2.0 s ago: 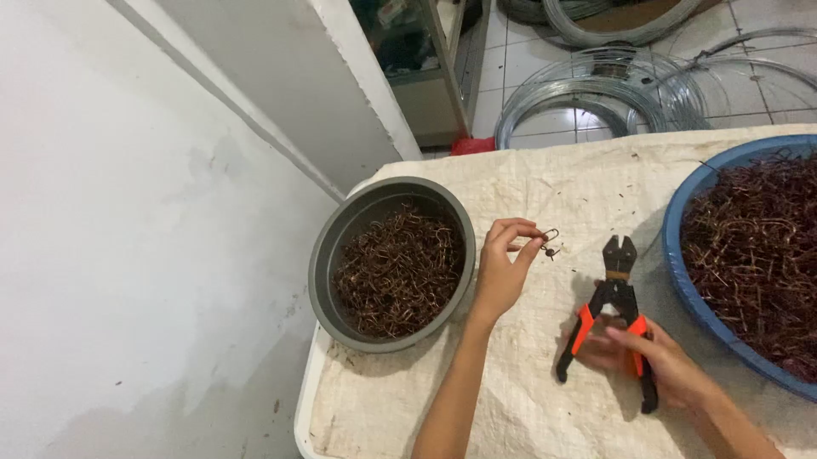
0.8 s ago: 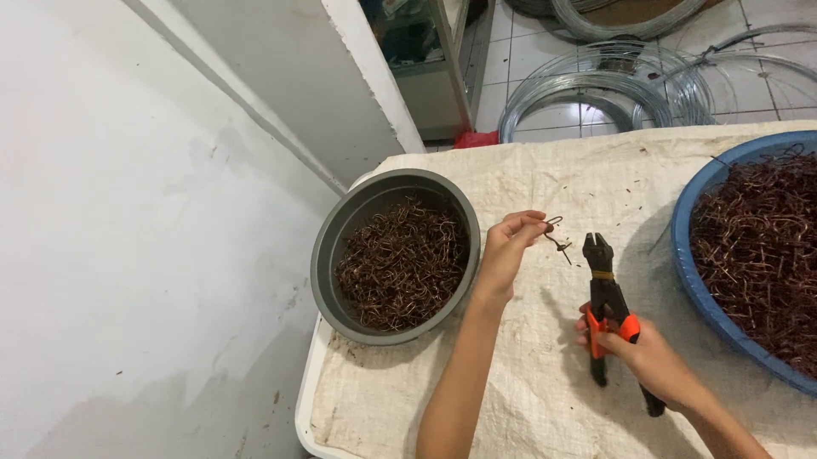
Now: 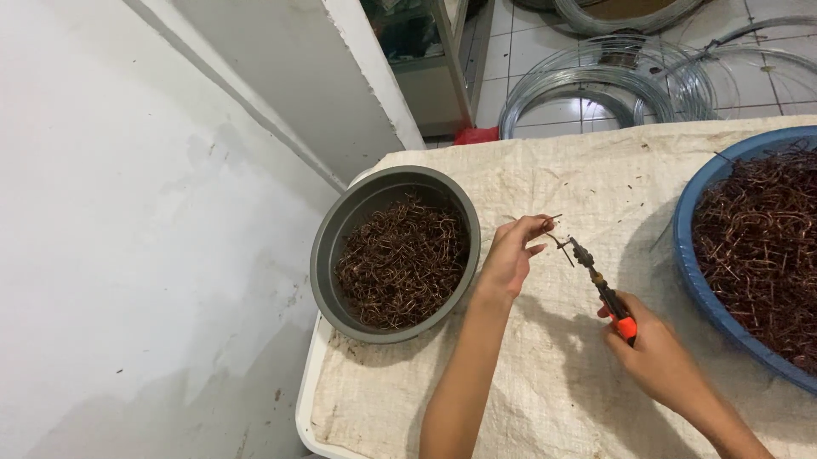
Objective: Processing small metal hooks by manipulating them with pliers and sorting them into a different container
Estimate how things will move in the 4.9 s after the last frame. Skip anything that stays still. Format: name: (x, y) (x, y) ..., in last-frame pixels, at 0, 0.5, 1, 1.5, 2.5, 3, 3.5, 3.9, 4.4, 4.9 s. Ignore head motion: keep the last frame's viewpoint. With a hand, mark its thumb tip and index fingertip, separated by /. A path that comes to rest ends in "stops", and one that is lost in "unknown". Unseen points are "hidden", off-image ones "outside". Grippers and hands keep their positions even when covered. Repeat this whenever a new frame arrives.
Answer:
black and orange pliers: (610, 301) (607, 300) (602, 295) (603, 294) (593, 251) (587, 252) (586, 251) (587, 252) (602, 255) (614, 247)
small brown wire hook: (559, 237) (563, 242) (577, 233) (579, 233) (566, 197) (559, 199) (557, 200) (557, 199) (547, 191) (574, 202)
left hand: (541, 220)/(549, 221) (553, 223)/(561, 226) (575, 256)/(566, 248) (560, 244)/(565, 220) (557, 202)/(554, 204) (550, 202)/(548, 204) (545, 206)/(545, 211) (543, 207)/(547, 216) (532, 202)/(539, 204) (560, 212)/(559, 217)
right hand: (608, 331)/(599, 310) (605, 329)/(596, 322) (591, 328)/(581, 316) (590, 323)/(581, 315) (584, 277)/(567, 271) (583, 278)/(561, 272) (583, 277)/(559, 271) (580, 277)/(557, 271) (593, 283)/(600, 254) (605, 277)/(633, 241)

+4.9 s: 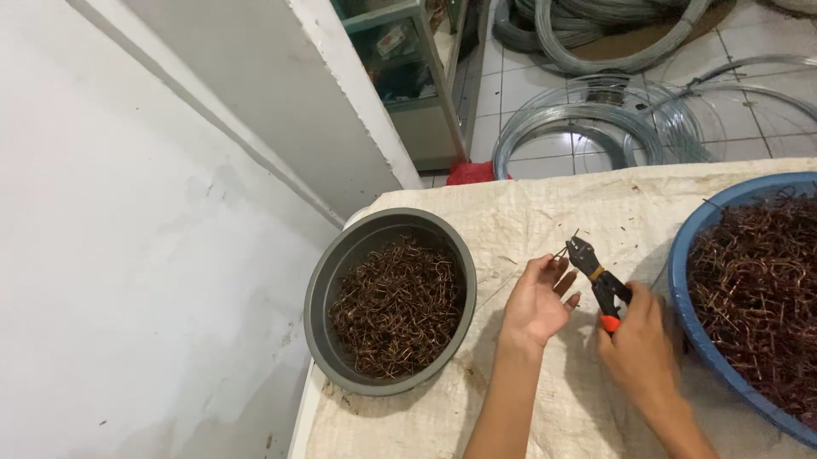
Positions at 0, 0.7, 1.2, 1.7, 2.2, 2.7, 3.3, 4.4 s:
black and orange pliers: (608, 292) (613, 296) (610, 305) (606, 306) (608, 309) (608, 320) (617, 327) (596, 318)
small brown wire hook: (566, 247) (570, 252) (567, 253) (559, 245) (568, 254) (567, 259) (578, 269) (565, 259)
left hand: (552, 257)/(552, 263) (549, 250)/(565, 252) (568, 259)/(560, 252) (557, 254)/(547, 253) (574, 260)/(563, 261) (572, 260)/(573, 271) (578, 267)/(579, 274) (564, 257)/(563, 277)
right hand: (600, 324)/(626, 287) (610, 329)/(621, 299) (610, 337)/(619, 321) (604, 335)/(612, 305) (603, 340)/(604, 337) (608, 357)/(608, 357) (619, 361)/(611, 348) (592, 347)/(585, 338)

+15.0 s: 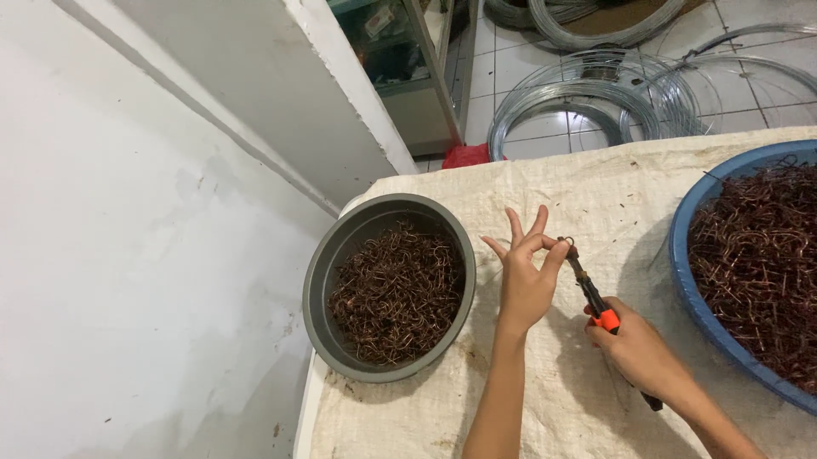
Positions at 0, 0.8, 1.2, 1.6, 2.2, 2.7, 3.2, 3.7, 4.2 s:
left hand: (569, 242)/(561, 261) (565, 242)/(561, 258) (564, 242)/(563, 256) (553, 238)/(555, 241) (557, 250)/(552, 258) (552, 251)/(552, 263) (557, 257)/(559, 264) (563, 256)/(560, 265) (554, 258)/(558, 265)
right hand: (591, 329)/(587, 324) (592, 338)/(591, 334) (584, 324)/(591, 337) (584, 311)/(604, 341) (584, 312)/(608, 342) (591, 304)/(590, 339) (589, 329)/(602, 355) (591, 332)/(599, 346) (586, 330)/(606, 348)

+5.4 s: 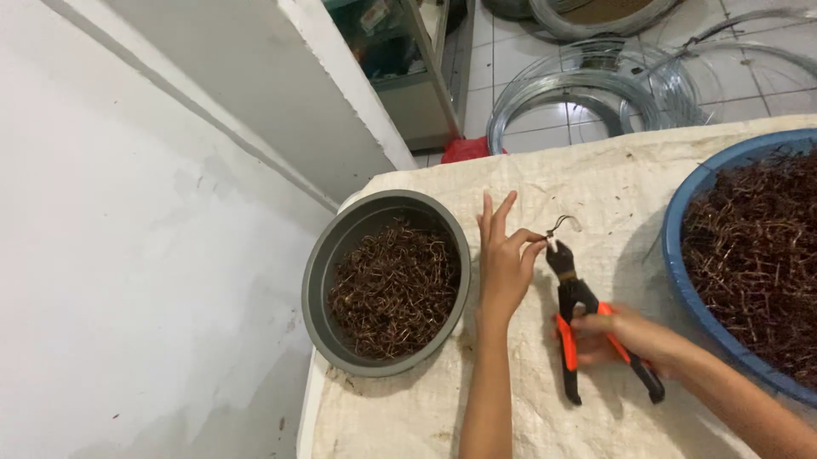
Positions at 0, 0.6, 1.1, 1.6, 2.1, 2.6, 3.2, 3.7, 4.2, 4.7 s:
black and orange pliers: (577, 298) (576, 298) (565, 287) (565, 287) (565, 287) (562, 289) (572, 296) (593, 277) (586, 289) (592, 293)
small brown wire hook: (558, 227) (584, 227) hidden hidden hidden hidden hidden hidden hidden hidden
small brown wire hook: hidden hidden hidden hidden hidden hidden (549, 243) (544, 235) (568, 244) (552, 242)
left hand: (544, 240)/(542, 244) (561, 237)/(561, 242) (687, 271)/(678, 228) (484, 242)/(481, 228) (434, 267)/(437, 262) (446, 236)/(442, 241) (544, 246)/(544, 245) (537, 244)/(538, 241) (555, 252)/(559, 254) (542, 251)/(543, 251)
right hand: (568, 322)/(556, 325) (584, 305)/(595, 304) (582, 329)/(580, 283) (562, 328)/(597, 289) (564, 352)/(572, 288) (556, 361)/(597, 292) (577, 327)/(604, 322) (617, 324)/(608, 323) (593, 322)/(610, 328) (602, 327)/(610, 327)

